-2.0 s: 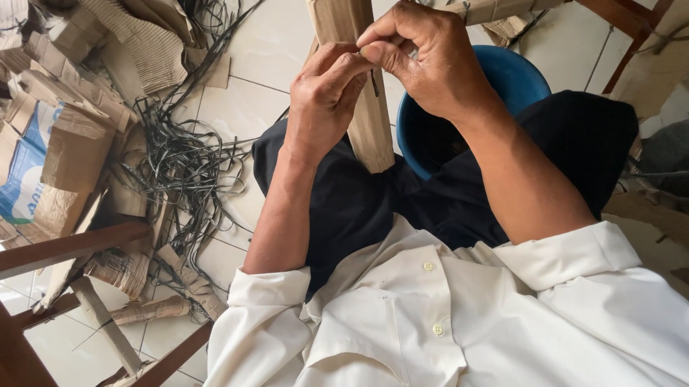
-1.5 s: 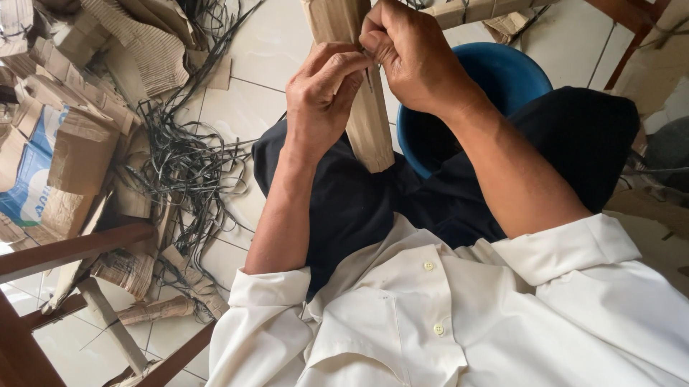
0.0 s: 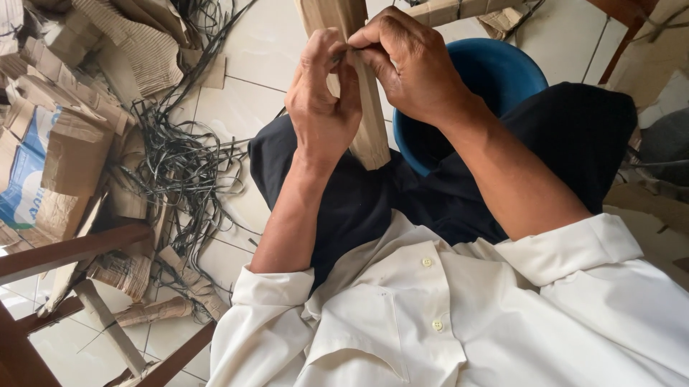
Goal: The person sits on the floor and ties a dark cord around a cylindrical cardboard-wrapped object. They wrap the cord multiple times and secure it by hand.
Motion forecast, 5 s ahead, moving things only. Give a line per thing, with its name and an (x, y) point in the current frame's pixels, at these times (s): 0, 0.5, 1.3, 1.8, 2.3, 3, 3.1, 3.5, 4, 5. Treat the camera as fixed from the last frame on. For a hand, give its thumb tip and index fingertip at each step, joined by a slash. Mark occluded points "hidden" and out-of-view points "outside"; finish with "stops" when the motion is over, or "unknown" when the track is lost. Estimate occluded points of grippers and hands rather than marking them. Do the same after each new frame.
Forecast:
short dark cord: (344, 49) (342, 44) (335, 39) (342, 31) (340, 28) (348, 50) stops
left hand: (342, 60)/(335, 38) (343, 53)/(311, 29) (339, 53)/(309, 21) (337, 43)/(311, 17) (341, 56)/(315, 21) (332, 53)/(337, 52) (330, 54)/(340, 53) (346, 60)/(342, 43) (342, 57)/(342, 48) (332, 68)/(332, 59)
right hand: (358, 46)/(353, 42) (352, 52)/(357, 51) (356, 45)/(345, 38) (350, 49)/(341, 37) (349, 45)/(345, 36) (347, 38)/(353, 50) (346, 37)/(353, 49) (347, 36)/(352, 44) (349, 36)/(353, 45) (362, 45)/(371, 49)

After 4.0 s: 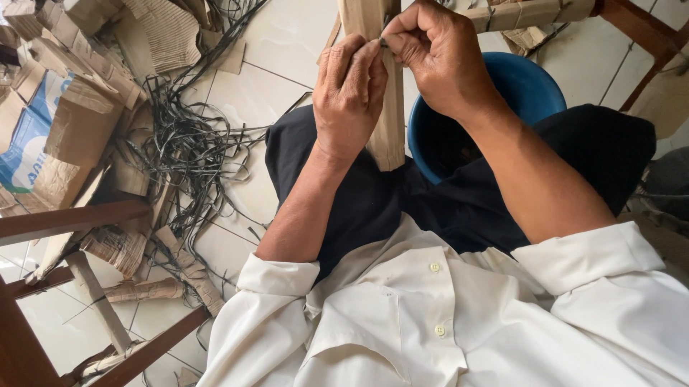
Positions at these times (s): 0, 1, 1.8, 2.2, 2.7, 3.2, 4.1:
left hand: (375, 53)/(376, 45) (362, 63)/(364, 54) (377, 55)/(374, 59) (376, 78)/(344, 50) (352, 109)/(375, 108) (397, 142)/(368, 123) (402, 135)/(374, 130)
right hand: (384, 33)/(387, 43) (395, 44)/(403, 49) (408, 37)/(411, 51) (389, 86)/(399, 45) (391, 109)/(383, 93) (403, 129)/(390, 128) (463, 124)/(457, 123)

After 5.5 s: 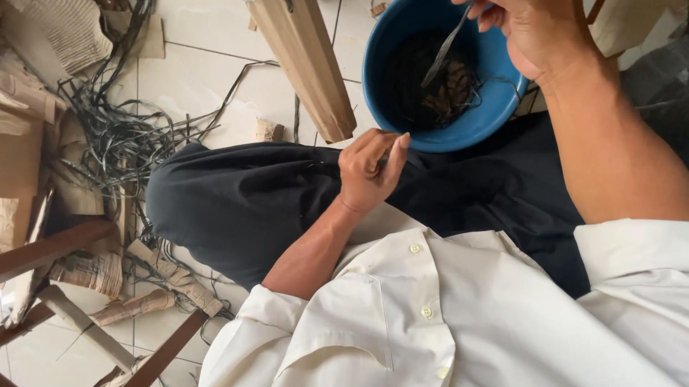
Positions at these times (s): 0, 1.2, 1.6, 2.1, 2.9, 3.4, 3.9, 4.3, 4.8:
short dark cord: hidden (359, 76) (354, 61) (348, 55) (361, 97) (397, 107) (412, 70) (431, 63) (422, 47)
left hand: (399, 135)/(398, 145) (312, 89)/(309, 100) (261, 79)/(241, 78) (241, 80)/(235, 76) (348, 75)/(354, 93) (356, 74)/(366, 69) (416, 77)/(416, 90) (423, 70)/(426, 79) (412, 56)/(420, 55)

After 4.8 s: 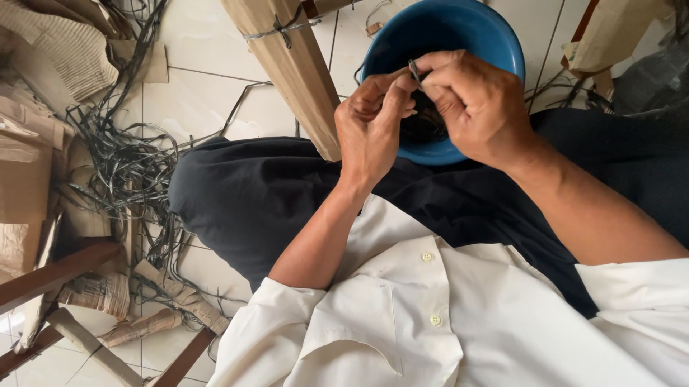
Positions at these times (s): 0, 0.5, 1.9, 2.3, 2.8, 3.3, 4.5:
short dark cord: (415, 72) (411, 77) (416, 77) (412, 98) (434, 78) (433, 77) (410, 69)
left hand: (405, 81)/(413, 79) (405, 82)/(413, 78) (409, 85)/(419, 87) (401, 81)/(404, 77) (426, 90)/(423, 98) (421, 88)/(421, 95) (419, 85)/(420, 88)
right hand: (429, 83)/(430, 88) (423, 82)/(433, 87) (426, 78)/(411, 57) (439, 64)/(428, 69) (444, 55)/(447, 66) (452, 67)/(445, 29) (435, 72)/(429, 70)

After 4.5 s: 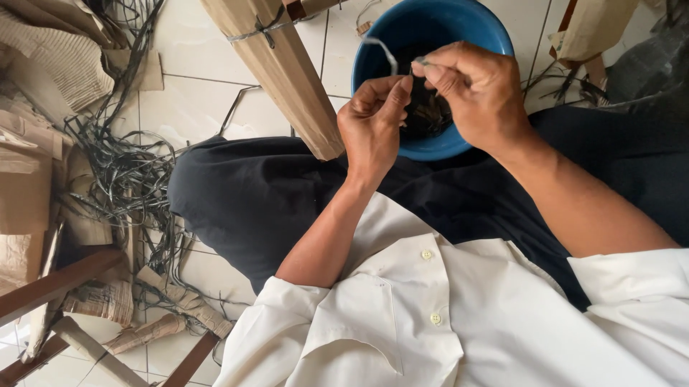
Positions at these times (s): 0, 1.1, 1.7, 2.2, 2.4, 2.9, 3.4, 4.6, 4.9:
short dark cord: (396, 67) (399, 68) (410, 82) (409, 93) (403, 94) (400, 91) (405, 86) (410, 88) (415, 86)
left hand: (405, 83)/(407, 86) (398, 80)/(404, 74) (413, 92)/(416, 93) (419, 103)/(409, 108) (412, 109)/(396, 107) (407, 101)/(386, 88) (409, 95)/(382, 79) (403, 91)/(389, 78) (410, 94)/(408, 90)
right hand: (421, 69)/(415, 67) (414, 81)/(417, 85) (412, 91)/(417, 97) (412, 93)/(417, 100) (413, 88)/(410, 96) (410, 90)/(413, 94) (413, 84)/(411, 89) (417, 77)/(422, 88) (420, 74)/(427, 81)

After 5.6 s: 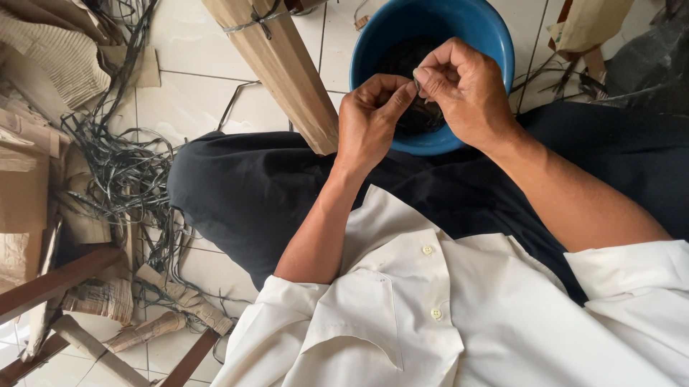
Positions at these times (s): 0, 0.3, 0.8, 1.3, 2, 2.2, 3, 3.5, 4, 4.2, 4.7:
short dark cord: (417, 84) (420, 85) (420, 81) (419, 72) (433, 80) (434, 78) (344, 89) (365, 99) (328, 39) (329, 21) hidden
left hand: (414, 85)/(416, 90) (417, 87)/(422, 89) (415, 88)/(416, 92) (417, 84)/(423, 91) (417, 102)/(426, 103) (414, 104)/(424, 104) (345, 101)/(352, 89) (242, 113)/(264, 113) (255, 95)/(270, 82) (257, 66)/(273, 46) (265, 52)/(271, 40)
right hand: (416, 71)/(422, 75) (418, 67)/(424, 75) (421, 65)/(422, 75) (407, 82)/(409, 83) (438, 53)/(440, 70) (441, 45)/(443, 65) (354, 112)/(340, 114) (369, 27)/(359, 30) (343, 12)/(342, 13) (318, 37)/(315, 39) (307, 52)/(311, 54)

